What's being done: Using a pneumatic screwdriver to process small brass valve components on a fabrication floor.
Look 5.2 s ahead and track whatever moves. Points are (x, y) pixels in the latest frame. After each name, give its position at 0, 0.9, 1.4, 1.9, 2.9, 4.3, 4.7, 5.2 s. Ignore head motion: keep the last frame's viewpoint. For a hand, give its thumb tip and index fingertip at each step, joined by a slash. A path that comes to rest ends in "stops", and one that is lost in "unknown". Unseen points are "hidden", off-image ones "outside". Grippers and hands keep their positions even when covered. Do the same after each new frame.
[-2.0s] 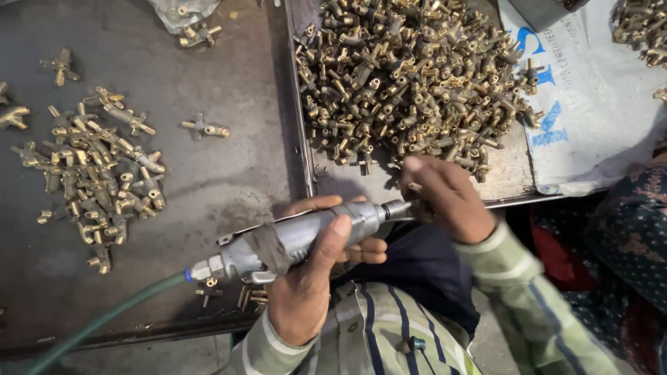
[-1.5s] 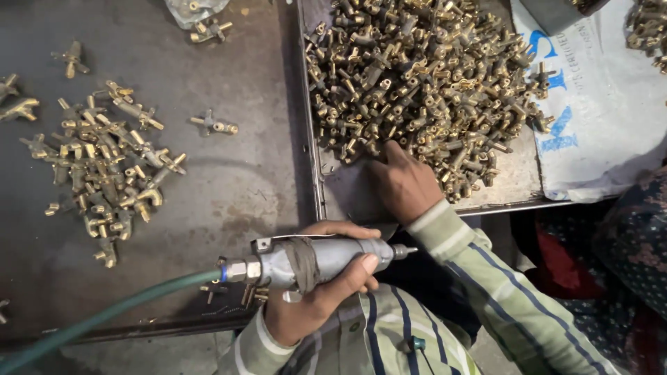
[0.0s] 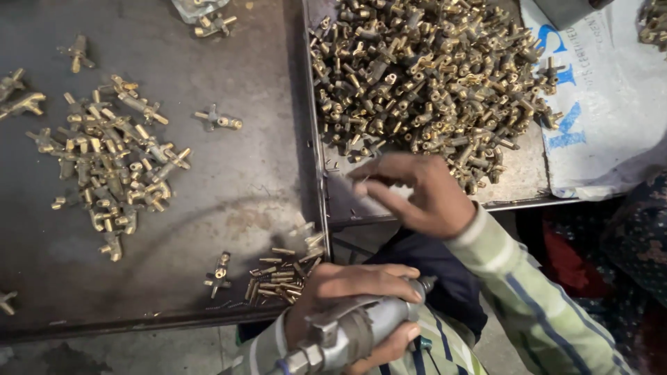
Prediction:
silver pneumatic screwdriver: (360, 325) (296, 280) (326, 275) (324, 280) (308, 269) (337, 277) (346, 286) (324, 270)
brass valve: (307, 237) (236, 264) stops
brass valve: hidden (422, 171) (449, 190) (449, 203) (200, 142) stops
brass valve: hidden hidden hidden hidden (445, 161) (447, 188) stops
left hand: (411, 332)/(415, 297) (350, 269)/(348, 236) (387, 261)/(374, 221) (385, 266)/(372, 225) (360, 258)/(353, 224) (392, 267)/(381, 225) (402, 277)/(373, 224) (379, 260)/(362, 219)
right hand: (363, 188)/(353, 171) (429, 179)/(412, 156) (451, 158)/(433, 188) (446, 164)/(436, 194) (452, 167)/(448, 154) (453, 163)/(437, 190) (453, 151)/(439, 193) (457, 161)/(439, 191)

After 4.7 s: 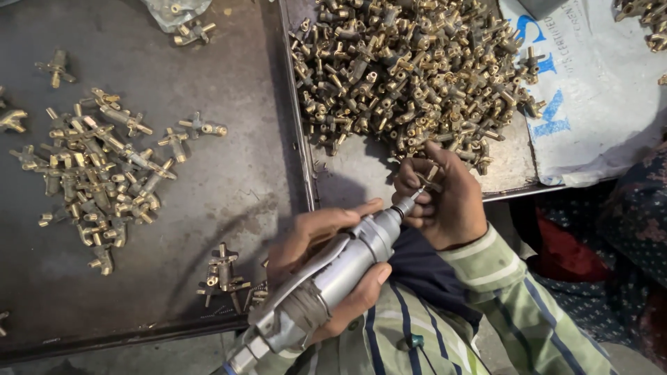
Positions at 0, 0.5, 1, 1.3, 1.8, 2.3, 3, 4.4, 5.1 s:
silver pneumatic screwdriver: (328, 279) (308, 265) (312, 267) (326, 280) (325, 277) (319, 293) (327, 294) (319, 276) (290, 259)
brass valve: (428, 181) (432, 181) (433, 185) (436, 182) (434, 183) (431, 187) (168, 143) hidden hidden
left hand: (384, 267)/(352, 216) (361, 252)/(343, 212) (370, 253)/(352, 212) (384, 266)/(359, 220) (379, 266)/(359, 222) (383, 270)/(366, 246) (377, 294)/(370, 255) (374, 261)/(360, 226) (336, 243)/(327, 206)
right hand: (434, 141)/(422, 184) (437, 151)/(422, 182) (436, 156)/(421, 182) (436, 150)/(426, 183) (434, 153)/(425, 186) (426, 157)/(423, 188) (340, 163)/(348, 159) (426, 149)/(415, 183) (429, 157)/(413, 184)

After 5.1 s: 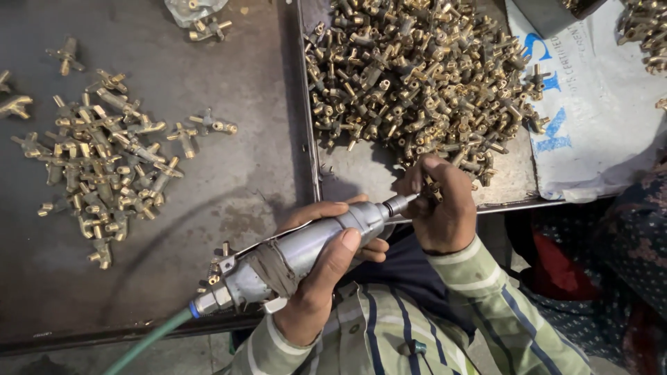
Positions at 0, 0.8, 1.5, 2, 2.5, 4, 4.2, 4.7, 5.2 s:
silver pneumatic screwdriver: (300, 253) (320, 268) (315, 262) (320, 269) (291, 258) (324, 269) (323, 268) (324, 283) (278, 261)
brass valve: (431, 190) (430, 185) (417, 181) (189, 135) stops
brass valve: hidden hidden hidden (376, 155) (407, 181) (437, 188) (426, 192) (160, 137) (160, 137)
brass valve: hidden hidden hidden hidden hidden hidden hidden (365, 150) (399, 182)
left hand: (346, 239)/(338, 202) (373, 254)/(360, 217) (371, 245)/(360, 213) (367, 263)/(363, 239) (343, 240)/(334, 209) (377, 269)/(371, 227) (374, 264)/(368, 223) (371, 284)/(363, 247) (335, 244)/(327, 218)
right hand: (440, 159)/(422, 185) (430, 155)/(420, 184) (400, 163)/(407, 191) (366, 158)/(363, 144) (420, 170)/(402, 169) (433, 164)/(428, 193) (431, 155)/(425, 187) (370, 163)/(376, 155) (409, 182)/(403, 168)

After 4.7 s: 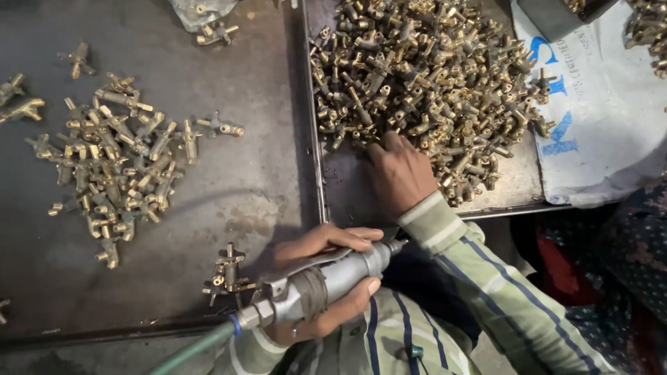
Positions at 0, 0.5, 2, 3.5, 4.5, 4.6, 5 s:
silver pneumatic screwdriver: (325, 283) (279, 261) (329, 277) (326, 271) (288, 278) (284, 274) (278, 282)
brass valve: (367, 152) (401, 184) (437, 193) hidden hidden hidden hidden
large heap of brass valves: (425, 89) (425, 89) (425, 89) (425, 89) (431, 80) (423, 74) (425, 74)
left hand: (372, 284)/(364, 248) (336, 245)/(328, 219) (382, 272)/(376, 231) (373, 273)/(376, 245) (340, 273)/(339, 246) (336, 266)/(335, 239) (332, 275)/(326, 248)
right hand: (372, 165)/(377, 157) (410, 184)/(404, 170) (433, 161)/(429, 200) (427, 208)/(462, 174) (358, 166)/(458, 145) (352, 147)/(446, 128) (389, 167)/(432, 129)

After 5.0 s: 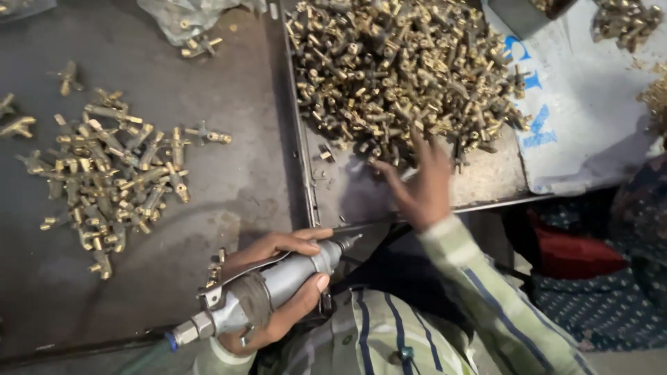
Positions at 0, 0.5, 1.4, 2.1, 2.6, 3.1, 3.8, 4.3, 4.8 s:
silver pneumatic screwdriver: (269, 289) (280, 273) (317, 277) (304, 270) (327, 282) (288, 283) (317, 282) (297, 252) (297, 249)
brass valve: hidden (435, 174) (431, 196) (433, 203) (205, 163) (137, 97) stops
brass valve: (326, 153) (326, 153) (326, 153) (326, 153) (326, 153) (360, 196) (427, 197) (428, 205) (424, 207)
left hand: (323, 279)/(315, 252) (335, 264)/(330, 237) (375, 261)/(364, 226) (359, 253)/(352, 217) (379, 280)/(376, 252) (338, 273)/(338, 242) (373, 269)/(361, 229) (333, 233)/(332, 207) (327, 228)/(334, 206)
right hand: (379, 168)/(419, 128) (433, 180)/(441, 174) (440, 158)/(427, 198) (438, 174)/(423, 203) (363, 166)/(359, 155) (358, 195)/(357, 194) (434, 159)/(417, 200) (439, 173)/(423, 202) (447, 170)/(429, 199)

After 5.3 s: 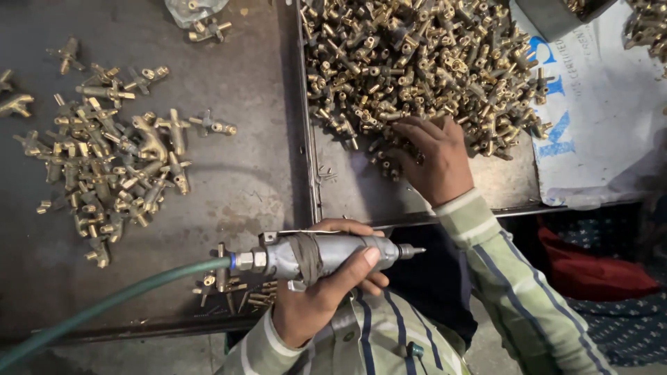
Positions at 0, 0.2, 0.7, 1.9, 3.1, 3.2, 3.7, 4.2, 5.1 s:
silver pneumatic screwdriver: (323, 255) (305, 255) (281, 253) (371, 339) (337, 328) (345, 326) (417, 324) (347, 340) (350, 334)
brass valve: (221, 262) (221, 262) (221, 262) (221, 262) (621, 141) (601, 138) hidden hidden hidden
brass valve: hidden hidden (419, 173) (319, 200) hidden hidden hidden hidden hidden
small brass valve: (206, 288) (206, 288) (206, 288) (206, 288) (206, 288) (206, 288) (206, 288) (166, 249) (246, 231)
left hand: (369, 255)/(372, 235) (351, 249)/(352, 229) (333, 235)/(324, 201) (405, 345)/(411, 323) (379, 331)/(373, 309) (383, 326)/(379, 304) (429, 335)/(445, 318) (362, 353)/(378, 329) (362, 343)/(381, 322)
right hand: (394, 153)/(397, 124) (388, 164)/(387, 149) (438, 155)/(413, 155) (300, 212)/(306, 196) (620, 136)/(613, 139) (628, 132)/(629, 135) (335, 204)/(323, 191) (196, 249)/(187, 238) (267, 237)/(246, 222)

